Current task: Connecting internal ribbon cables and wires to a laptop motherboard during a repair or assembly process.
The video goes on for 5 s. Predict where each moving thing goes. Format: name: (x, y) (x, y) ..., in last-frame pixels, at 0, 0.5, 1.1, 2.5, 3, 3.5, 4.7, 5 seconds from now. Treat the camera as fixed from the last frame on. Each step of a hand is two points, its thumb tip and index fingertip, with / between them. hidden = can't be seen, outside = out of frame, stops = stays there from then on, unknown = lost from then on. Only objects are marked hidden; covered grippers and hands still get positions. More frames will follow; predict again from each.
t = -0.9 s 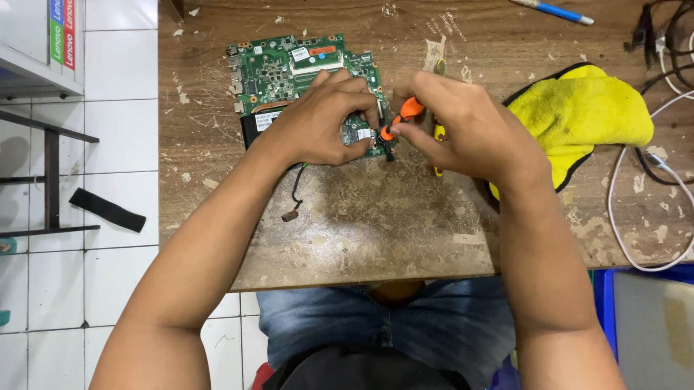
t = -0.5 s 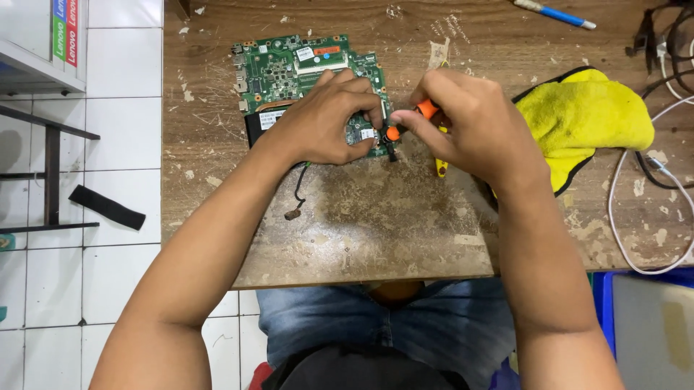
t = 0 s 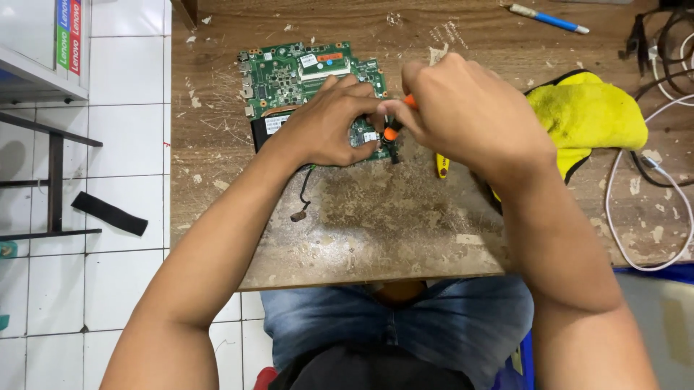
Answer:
orange and black screwdriver: (401, 115) (402, 116) (402, 123) (394, 121) (433, 88) (427, 112) (418, 114) (418, 114)
small wireless card with white label: (371, 138) (371, 138) (371, 138) (371, 138) (371, 138) (371, 139) (381, 112) (386, 116)
left hand: (375, 151)/(377, 129) (375, 149)/(373, 134) (374, 150)/(371, 134) (376, 150)/(372, 132) (375, 148)/(377, 132) (378, 163)/(375, 134) (390, 128)/(387, 100) (389, 120)/(376, 105)
right hand: (385, 108)/(427, 100) (386, 138)/(416, 106) (383, 129)/(424, 118) (402, 135)/(387, 112) (419, 106)/(430, 83) (415, 97)/(411, 75) (403, 151)/(391, 142) (411, 154)/(408, 144)

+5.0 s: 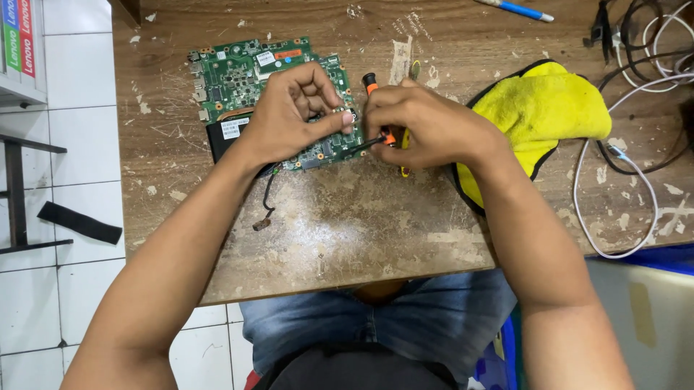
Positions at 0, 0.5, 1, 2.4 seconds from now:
small wireless card with white label: (346, 117) (353, 126) stops
short black antenna cable strip: (363, 146) (386, 120) (378, 102) (371, 108)
left hand: (350, 121)/(334, 107) (358, 128)/(351, 116) (355, 130)/(341, 113) (354, 131)/(337, 112)
right hand: (375, 155)/(371, 145) (391, 123)/(378, 121) (362, 109)/(378, 106) (355, 117)/(365, 109)

